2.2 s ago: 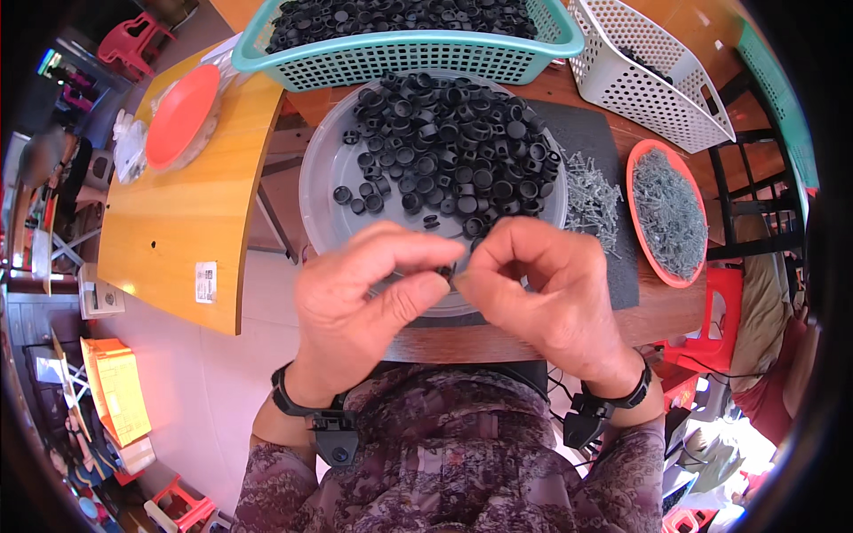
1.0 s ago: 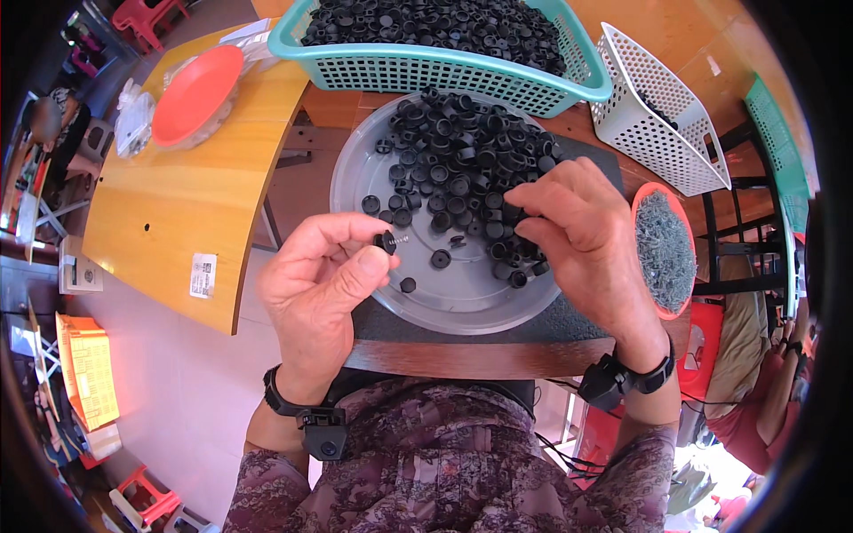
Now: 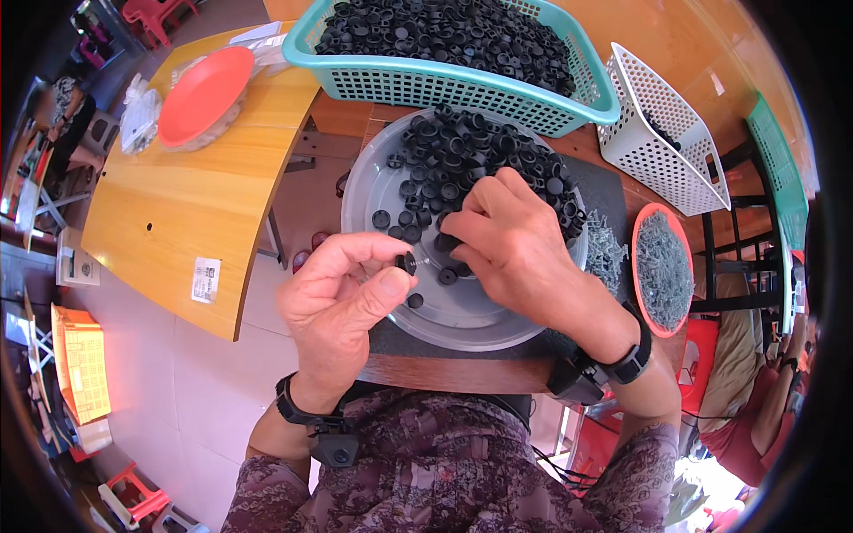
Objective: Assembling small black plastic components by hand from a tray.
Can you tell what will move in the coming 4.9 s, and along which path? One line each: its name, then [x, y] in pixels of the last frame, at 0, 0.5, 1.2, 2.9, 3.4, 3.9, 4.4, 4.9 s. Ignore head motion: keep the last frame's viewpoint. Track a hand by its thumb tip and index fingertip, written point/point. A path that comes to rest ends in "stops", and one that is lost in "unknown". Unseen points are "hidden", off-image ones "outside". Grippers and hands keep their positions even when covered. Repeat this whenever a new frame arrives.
black plastic cap: [405, 264] [438, 276] [455, 291] [481, 304] stops
black plastic cap: [446, 241] [462, 279] [476, 297] [493, 298] [491, 299] [485, 299] stops
small metal pin: [421, 263] [451, 278] [466, 290] hidden hidden hidden hidden hidden
left hand: [403, 276]/[392, 246] [437, 292]/[424, 259] [447, 306]/[443, 269] [482, 318]/[473, 296] [477, 322]/[469, 301] [487, 324]/[471, 291] [484, 325]/[476, 280] [485, 333]/[478, 292]
right hand: [474, 250]/[456, 228] [472, 304]/[473, 274] [477, 318]/[484, 284] [505, 309]/[499, 275] [503, 308]/[498, 275] [499, 307]/[490, 277] [499, 306]/[497, 283] [500, 306]/[495, 289]

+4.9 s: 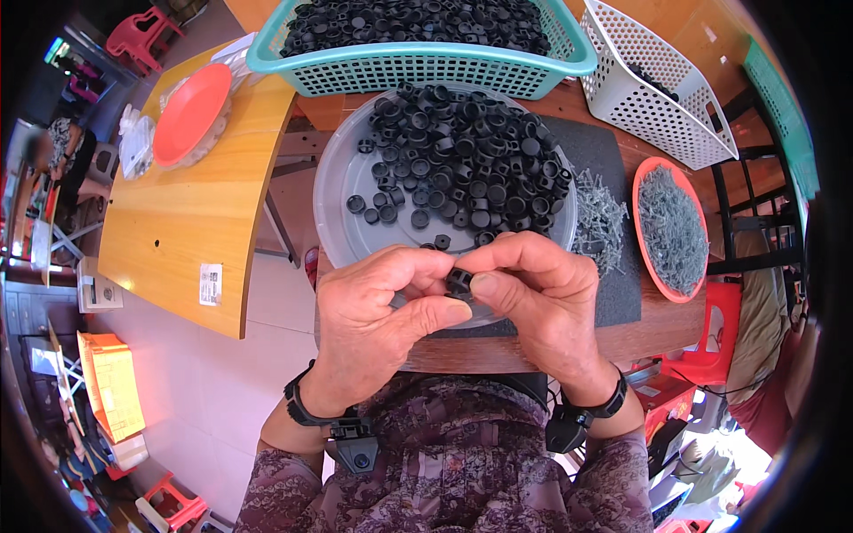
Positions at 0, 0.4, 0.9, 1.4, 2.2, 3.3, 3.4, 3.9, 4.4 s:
black plastic cap: [454, 285] [458, 288] [462, 290] [458, 301] [673, 85] hidden hidden hidden hidden
black plastic cap: [461, 280] [463, 284] [467, 286] [464, 298] [673, 84] hidden hidden hidden hidden
black plastic cap: hidden hidden hidden hidden hidden [424, 286] [426, 283] [446, 280] [443, 279]
left hand: [464, 310]/[452, 267] [472, 313]/[451, 274] [490, 315]/[448, 277] [476, 324]/[443, 291] [401, 298]/[387, 282] [412, 280]/[420, 262] [414, 275]/[420, 261] [444, 292]/[444, 257] [446, 290]/[442, 259]
right hand: [479, 280]/[469, 262] [477, 288]/[471, 270] [482, 291]/[475, 276] [478, 305]/[474, 290] [675, 80]/[680, 73] [598, 262]/[602, 248] [592, 269]/[597, 256] [583, 280]/[577, 269] [585, 285]/[588, 273]

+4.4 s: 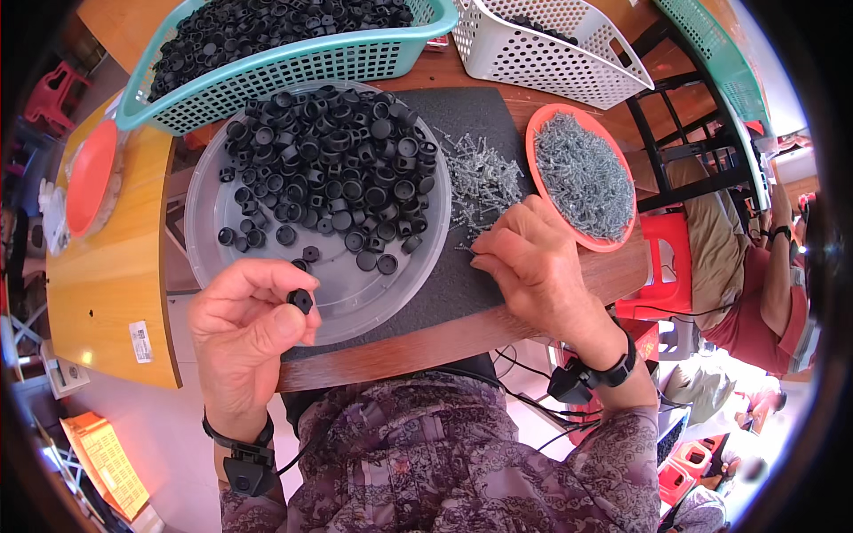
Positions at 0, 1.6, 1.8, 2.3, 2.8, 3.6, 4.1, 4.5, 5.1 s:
black plastic cap: [300, 301] [327, 316] [332, 317] [341, 336] [337, 334] [328, 333] [289, 312] [293, 311] [295, 307]
small metal pin: [467, 248] [345, 313] [346, 316] [351, 335] [346, 328] [340, 326] [304, 305] [309, 305] [312, 300]
black plastic cap: [386, 264] [386, 264] [386, 264] [386, 264] [386, 264] [386, 264] [369, 264] [366, 270] [360, 282]
left hand: [298, 314]/[300, 279] [330, 337]/[323, 289] [342, 338]/[329, 296] [355, 355]/[335, 321] [356, 351]/[333, 319] [344, 350]/[316, 321] [305, 330]/[277, 302] [308, 327]/[282, 300] [311, 324]/[283, 296]
right hand: [490, 260]/[488, 247] [376, 317]/[364, 300] [374, 321]/[367, 305] [372, 335]/[366, 319] [360, 330]/[356, 313] [352, 342]/[353, 322] [390, 278]/[383, 257] [391, 264]/[387, 254] [411, 268]/[419, 254]

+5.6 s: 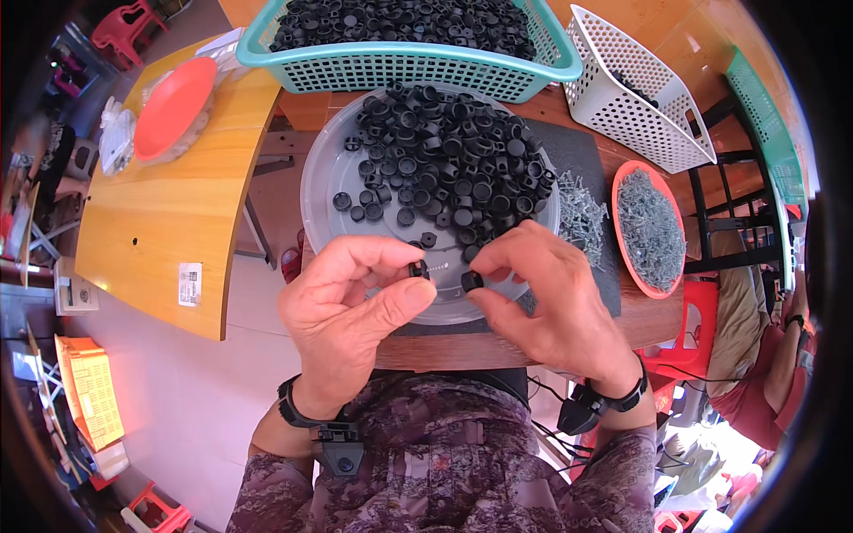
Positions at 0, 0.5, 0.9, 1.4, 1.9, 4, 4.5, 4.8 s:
black plastic cap: [418, 270] [435, 274] [436, 269] [442, 271] [443, 285] [460, 300] stops
small metal pin: [437, 266] [455, 274] [452, 268] [459, 269] [461, 286] hidden hidden hidden
black plastic cap: [472, 281] [458, 295] [463, 289] [464, 281] [482, 279] [478, 292] [466, 296] [467, 294]
left hand: [427, 290]/[403, 256] [444, 291]/[421, 254] [449, 281]/[425, 249] [454, 286]/[434, 253] [447, 305]/[432, 264] [471, 321]/[453, 289] [466, 325]/[448, 282] [468, 328]/[450, 279]
right hand: [486, 296]/[495, 275] [471, 306]/[464, 273] [479, 293]/[467, 271] [478, 288]/[480, 267] [482, 306]/[495, 266] [488, 305]/[487, 266] [480, 309]/[477, 278] [481, 307]/[478, 276]

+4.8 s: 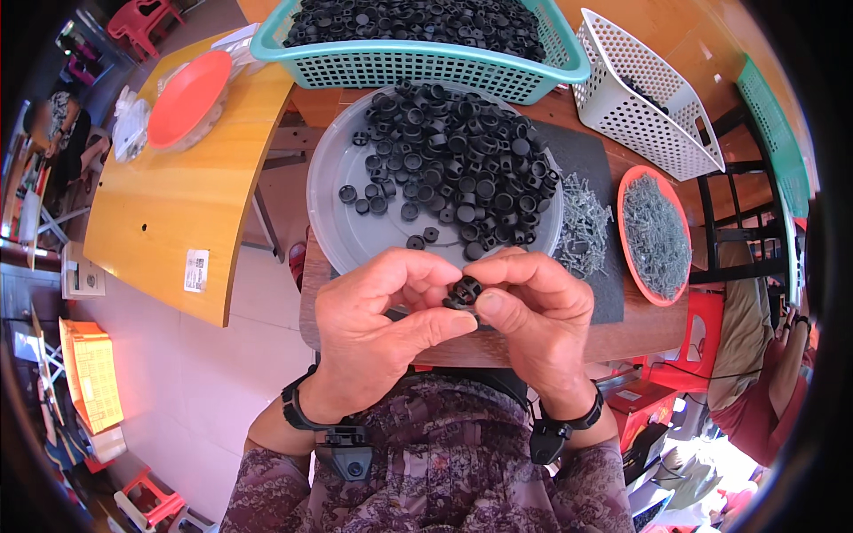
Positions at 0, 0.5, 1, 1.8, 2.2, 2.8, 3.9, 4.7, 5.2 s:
black plastic cap: [456, 298] [462, 305] [460, 302] [474, 296] [466, 299] [462, 305] [470, 303] [469, 298] [656, 91]
black plastic cap: [467, 289] [470, 294] [468, 291] [483, 286] [474, 290] [466, 298] [474, 298] [474, 299] [656, 91]
left hand: [466, 324]/[450, 273] [475, 321]/[456, 274] [467, 325]/[455, 271] [488, 323]/[473, 263] [479, 320]/[468, 270] [474, 324]/[461, 277] [486, 337]/[459, 290] [494, 323]/[450, 289] [375, 234]/[366, 211]
right hand: [480, 303]/[478, 271] [482, 309]/[484, 278] [482, 305]/[484, 279] [497, 290]/[498, 268] [485, 301]/[490, 278] [479, 305]/[482, 286] [480, 307]/[485, 289] [486, 310]/[492, 284] [665, 86]/[660, 88]

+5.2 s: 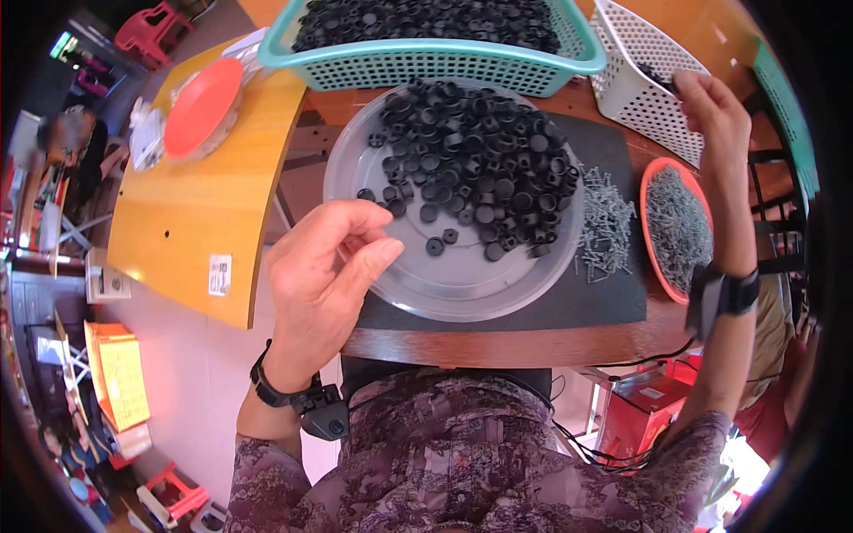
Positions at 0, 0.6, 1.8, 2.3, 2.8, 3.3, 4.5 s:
black plastic cap: [435, 247] [438, 250] [437, 249] [460, 256] [478, 286] [470, 280] [459, 281]
left hand: [390, 244]/[380, 222] [423, 260]/[427, 245] [437, 257]/[432, 235] [448, 271]/[451, 255] [467, 304]/[469, 265] [465, 296]/[457, 260] [463, 292]/[444, 257]
right hand: [681, 79]/[677, 80] [669, 120]/[666, 104] [556, 238]/[559, 219] [540, 275]/[544, 256] [497, 283]/[499, 267] [482, 287]/[498, 275] [585, 282]/[583, 262]

